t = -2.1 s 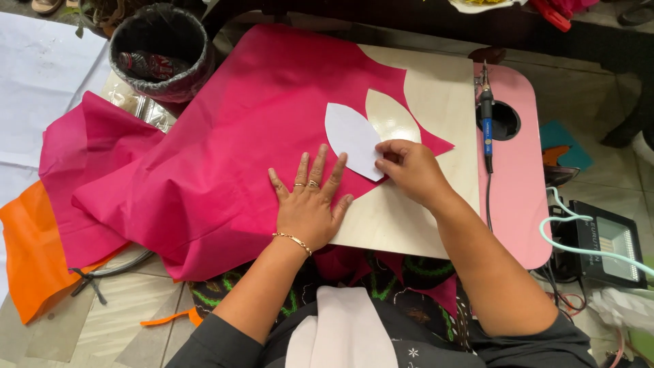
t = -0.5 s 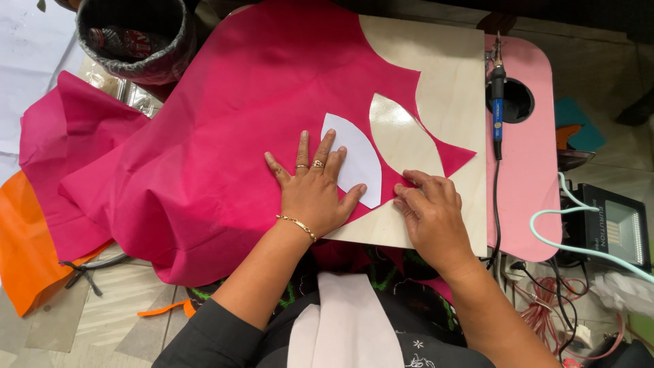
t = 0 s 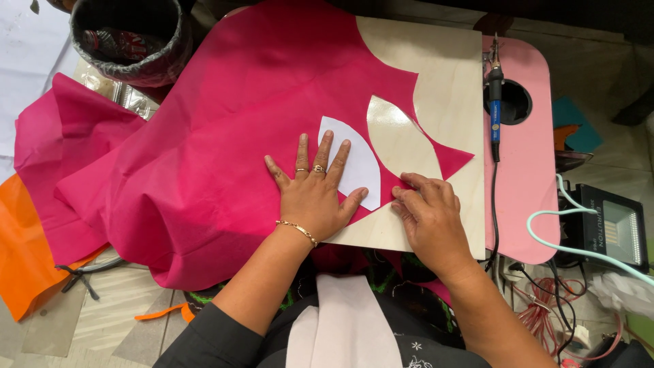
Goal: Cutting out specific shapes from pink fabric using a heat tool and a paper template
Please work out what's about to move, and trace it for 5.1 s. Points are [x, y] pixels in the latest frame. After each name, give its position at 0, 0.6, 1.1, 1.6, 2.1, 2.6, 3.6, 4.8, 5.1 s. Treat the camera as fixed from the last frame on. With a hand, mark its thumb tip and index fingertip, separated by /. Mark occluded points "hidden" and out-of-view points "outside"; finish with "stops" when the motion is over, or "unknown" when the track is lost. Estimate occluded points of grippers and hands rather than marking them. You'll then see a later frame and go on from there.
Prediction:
pink fabric sheet: [242, 145] [236, 177] [232, 174] [231, 173] [229, 178] [230, 177] [225, 177] stops
white paper petal template: [349, 164] [344, 222] [346, 144] [353, 116] [350, 134] [352, 137] [346, 143] [348, 149] [348, 149]
left hand: [362, 191]/[346, 144] [356, 254]/[344, 201] [351, 163]/[343, 126] [363, 132]/[345, 98] [365, 153]/[344, 114] [371, 157]/[348, 116] [376, 169]/[351, 126] [362, 172]/[354, 136] [362, 172]/[354, 136]
right hand: [393, 205]/[394, 194] [405, 191]/[400, 170] [394, 194]/[394, 168] [395, 207]/[400, 177] [393, 238]/[395, 205] [395, 240]/[396, 213] [396, 237]/[396, 210] [393, 235]/[397, 209] [394, 234]/[393, 202]

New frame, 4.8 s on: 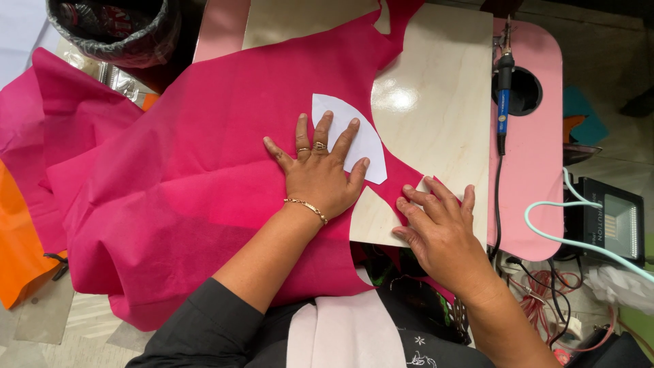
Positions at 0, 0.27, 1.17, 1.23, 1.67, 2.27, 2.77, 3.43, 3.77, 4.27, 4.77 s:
left hand: [363, 164]/[355, 125] [363, 165]/[355, 126] [364, 166]/[356, 127] [365, 166]/[356, 127] [365, 167]/[356, 128] [368, 168]/[357, 128] [366, 169]/[358, 129] [367, 168]/[357, 129] [366, 168]/[356, 129] [371, 163]/[357, 124] [372, 164]/[342, 116]
right hand: [394, 230]/[398, 203] [394, 229]/[394, 196] [400, 210]/[402, 181] [399, 210]/[402, 180] [399, 211]/[401, 181] [399, 210]/[402, 182] [399, 210]/[402, 181] [441, 195]/[447, 175] [494, 175]/[487, 163] [523, 135]/[504, 115] [516, 129]/[496, 121]

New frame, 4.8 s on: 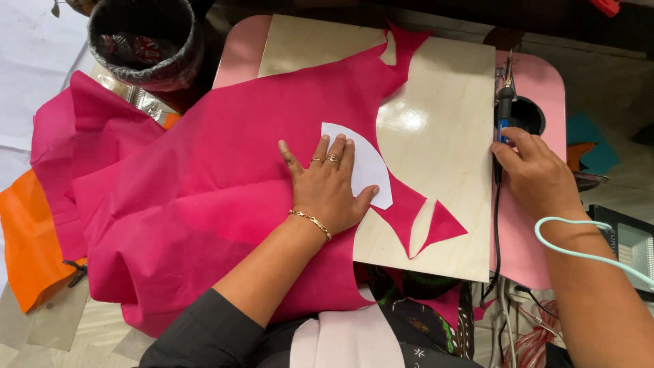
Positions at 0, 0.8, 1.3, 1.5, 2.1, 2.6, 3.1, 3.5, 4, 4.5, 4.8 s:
blue and black soldering iron: [504, 117] [508, 121] [522, 136] [458, 142] [407, 95] [406, 116] stops
right hand: [519, 156]/[499, 148] [520, 146]/[509, 143] [517, 146]/[541, 158] [465, 158]/[468, 153] [399, 101]/[409, 102] [403, 113]/[405, 115] stops

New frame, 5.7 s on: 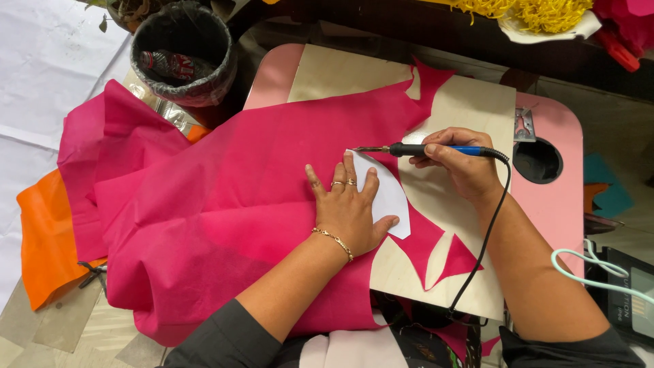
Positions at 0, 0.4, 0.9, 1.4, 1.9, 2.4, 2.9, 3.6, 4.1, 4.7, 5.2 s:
blue and black soldering iron: [428, 150] [431, 152] [434, 155] [436, 159] [437, 160] [438, 162] [439, 171] [442, 180] [445, 185] [448, 189] [449, 198]
right hand: [426, 148]/[429, 150] [430, 151]/[433, 152] [433, 154]/[436, 156] [435, 159]/[439, 160] [434, 160]/[438, 161] [435, 161]/[438, 162] [435, 172]/[436, 170] [435, 181]/[436, 177] [437, 186]/[438, 184] [439, 189]/[441, 186] [441, 197]/[444, 195]

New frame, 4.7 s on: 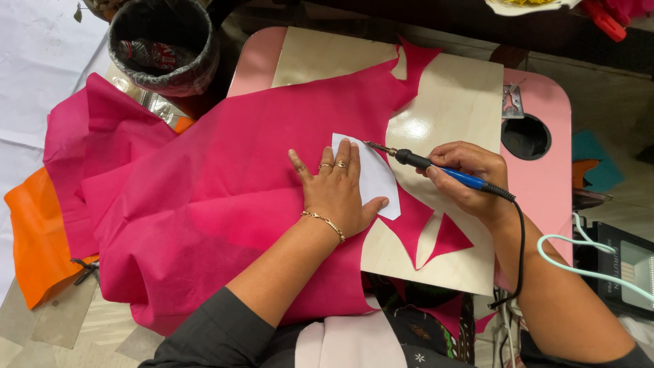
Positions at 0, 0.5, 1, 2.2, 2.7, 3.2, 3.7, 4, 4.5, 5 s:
blue and black soldering iron: [434, 168] [436, 177] [440, 186] [444, 200] [444, 203] [445, 208] [445, 214] [446, 217] [448, 222] [449, 228]
left hand: [384, 200]/[352, 147] [383, 200]/[357, 148] [383, 199]/[360, 149] [383, 199]/[369, 150] [383, 198]/[370, 152] [383, 199]/[372, 152] [382, 198]/[371, 152] [382, 199]/[372, 154] [382, 199]/[377, 159] [382, 199]/[378, 159]
right hand: [426, 168]/[427, 165] [427, 177]/[431, 174] [433, 184]/[437, 183] [436, 199]/[439, 198] [436, 202]/[439, 202] [438, 208]/[441, 208] [436, 216]/[442, 215] [438, 221]/[443, 219] [440, 226]/[445, 223] [442, 228]/[446, 228]

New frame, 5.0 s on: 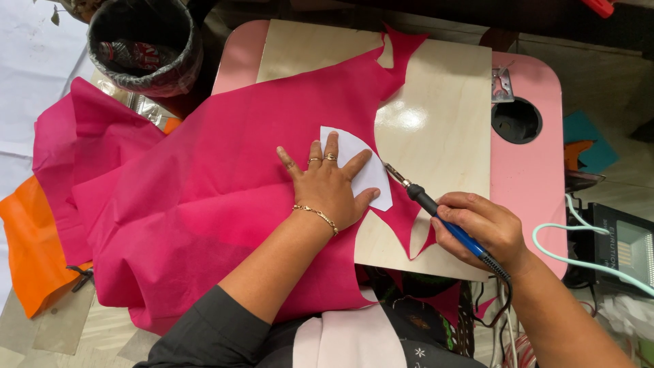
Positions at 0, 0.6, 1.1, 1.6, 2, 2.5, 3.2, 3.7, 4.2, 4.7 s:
blue and black soldering iron: [441, 216] [443, 220] [445, 237] [434, 245] [426, 243] [424, 241] [423, 245] [425, 251] [426, 260] [428, 268]
left hand: [374, 190]/[368, 150] [374, 190]/[367, 150] [375, 190]/[370, 153] [377, 191]/[375, 165] stops
right hand: [434, 216]/[438, 216] [438, 223]/[443, 222] [441, 243]/[447, 242] [428, 246]/[439, 245] [418, 243]/[429, 242] [417, 240]/[427, 239] [417, 245]/[427, 244] [419, 252]/[429, 251] [420, 260]/[432, 260] [421, 268]/[433, 266]

